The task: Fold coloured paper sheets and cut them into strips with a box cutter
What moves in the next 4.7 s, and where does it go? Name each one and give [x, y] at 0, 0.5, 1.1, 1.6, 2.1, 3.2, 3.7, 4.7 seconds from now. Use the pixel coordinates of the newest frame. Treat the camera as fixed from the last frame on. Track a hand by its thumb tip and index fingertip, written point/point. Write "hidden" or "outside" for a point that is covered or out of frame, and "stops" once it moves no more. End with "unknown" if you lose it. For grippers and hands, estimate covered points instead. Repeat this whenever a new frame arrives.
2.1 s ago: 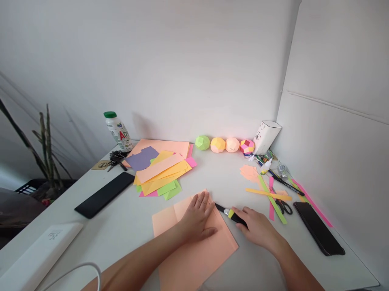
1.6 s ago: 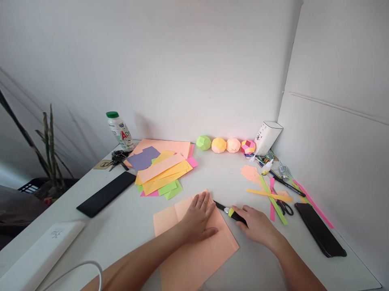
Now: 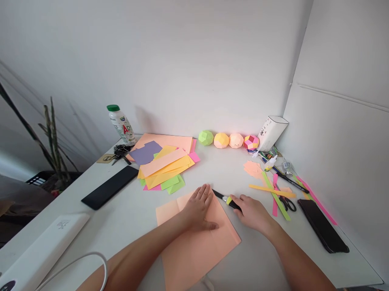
black and yellow box cutter: [233, 204] [229, 200] [226, 198] [233, 199] [240, 196] [245, 197] stops
right hand: [237, 208]/[231, 195] [232, 205]/[227, 192] [229, 204]/[225, 191] [234, 204]/[229, 191] [243, 201]/[237, 190] [229, 212]/[220, 212] [229, 215]/[221, 216] [280, 183]/[274, 182]

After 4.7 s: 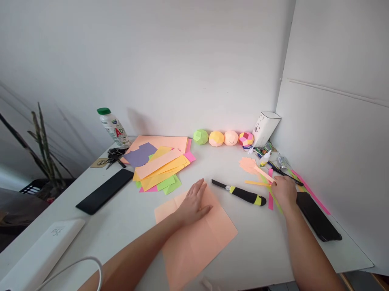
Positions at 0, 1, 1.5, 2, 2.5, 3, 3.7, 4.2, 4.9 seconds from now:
black and yellow box cutter: [241, 193] [241, 193] [241, 193] [241, 193] [241, 193] [241, 193] [237, 192] [254, 233] [254, 234]
peach paper sheet: [194, 234] [197, 232] [183, 240] [183, 234] [188, 230] [192, 216] stops
left hand: [211, 203]/[207, 182] [194, 204]/[196, 197] [184, 190]/[184, 186] [186, 191]/[187, 186] [195, 200]/[201, 188] [194, 192]/[201, 184] [202, 193]/[204, 191] stops
right hand: [274, 177]/[269, 177] [215, 252]/[210, 204] [201, 256]/[199, 213] [197, 242]/[195, 214] [208, 231]/[200, 218] [223, 233]/[215, 237] [243, 197]/[236, 190] [267, 240]/[255, 228] [267, 243]/[255, 230]

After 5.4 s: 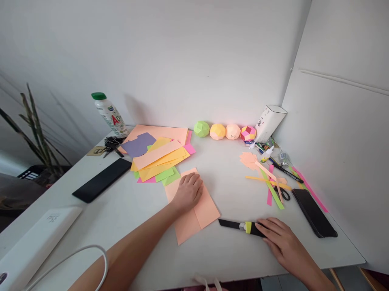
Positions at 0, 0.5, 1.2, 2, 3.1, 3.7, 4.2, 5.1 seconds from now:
black and yellow box cutter: [252, 228] [250, 228] [244, 238] [241, 229] [235, 207] [232, 202] [233, 211] [229, 205]
peach paper sheet: [192, 208] [192, 207] [192, 207] hidden [192, 207] [195, 214] [198, 220] [198, 220]
left hand: [201, 186]/[204, 185] [201, 186]/[203, 185] [214, 208]/[207, 187] unknown
right hand: [265, 237]/[254, 225] [262, 237]/[251, 225] [255, 251]/[242, 238] [254, 241]/[240, 229] [245, 213]/[233, 205] [242, 208]/[231, 200] [244, 218]/[232, 209] [236, 211]/[226, 202]

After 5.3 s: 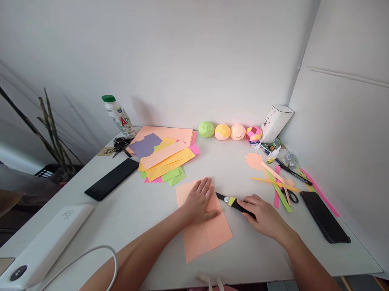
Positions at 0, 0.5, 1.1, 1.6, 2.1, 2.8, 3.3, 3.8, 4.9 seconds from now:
black and yellow box cutter: [238, 205] [234, 201] [234, 197] [228, 192] [229, 192] [234, 197] [235, 196] [238, 194] [253, 189]
peach paper sheet: [204, 221] [203, 221] [204, 221] [203, 221] [204, 221] [206, 219] [205, 217] [205, 217] [217, 213]
peach paper half-sheet: hidden hidden hidden hidden hidden [211, 211] [213, 205] [159, 154] [157, 159]
left hand: [220, 212]/[214, 187] [220, 212]/[214, 185] [220, 215]/[213, 183] [219, 214]/[212, 182] [221, 214]/[212, 182] [208, 189]/[203, 171] [198, 178]/[197, 173] [158, 162]/[147, 160] [208, 198]/[207, 192]
right hand: [245, 211]/[235, 202] [242, 207]/[232, 198] [241, 202]/[232, 195] [236, 200]/[228, 192] [234, 200]/[227, 191] [242, 201]/[232, 193] [244, 200]/[233, 193] [246, 199]/[236, 191] [236, 201]/[233, 191]

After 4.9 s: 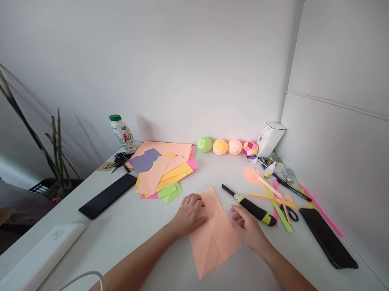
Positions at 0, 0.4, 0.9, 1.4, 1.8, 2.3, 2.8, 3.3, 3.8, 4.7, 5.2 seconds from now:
peach paper sheet: [212, 233] [213, 232] [212, 232] [212, 232] [214, 230] [204, 233] [199, 233] [204, 238] [204, 237] [205, 237] [202, 230]
left hand: [204, 216]/[203, 209] [203, 214]/[202, 213] [203, 214]/[202, 213] [207, 237]/[204, 214] [210, 230]/[204, 214] [197, 208]/[200, 215] [185, 193]/[191, 189] [200, 208]/[204, 207] [197, 204]/[203, 203] [206, 217]/[204, 206] [201, 208]/[203, 208]
right hand: [232, 219]/[230, 208] [233, 216]/[230, 209] [233, 217]/[228, 215] [234, 216]/[228, 214] [234, 214]/[227, 214] [217, 242]/[208, 223] [206, 255]/[201, 235] [206, 229]/[203, 220] [203, 213]/[202, 213] [229, 280]/[229, 289] [252, 227]/[251, 214]

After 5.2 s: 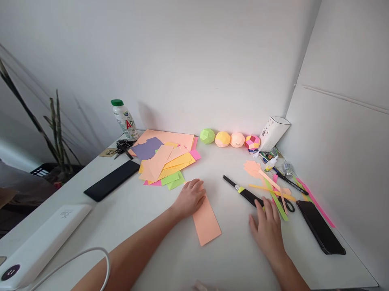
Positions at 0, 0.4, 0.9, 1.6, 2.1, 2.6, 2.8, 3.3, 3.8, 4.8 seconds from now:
black and yellow box cutter: [249, 196] [248, 200] [256, 252] [257, 247] [255, 255] [248, 255] [251, 254] [247, 248] [248, 246] [250, 241]
left hand: [203, 196]/[205, 196] [208, 204]/[208, 206] [208, 202]/[207, 205] [212, 209]/[210, 203] [216, 216]/[212, 197] [217, 219]/[212, 196] [218, 219]/[211, 196] [218, 219]/[212, 197] [220, 224]/[215, 200] [222, 229]/[217, 202]
right hand: [251, 216]/[251, 204] [261, 214]/[257, 204] [281, 263]/[269, 245] [278, 259]/[268, 242] [276, 273]/[263, 250] [265, 276]/[251, 249] [270, 274]/[258, 247] [265, 266]/[254, 242] [266, 264]/[254, 239] [265, 255]/[254, 233]

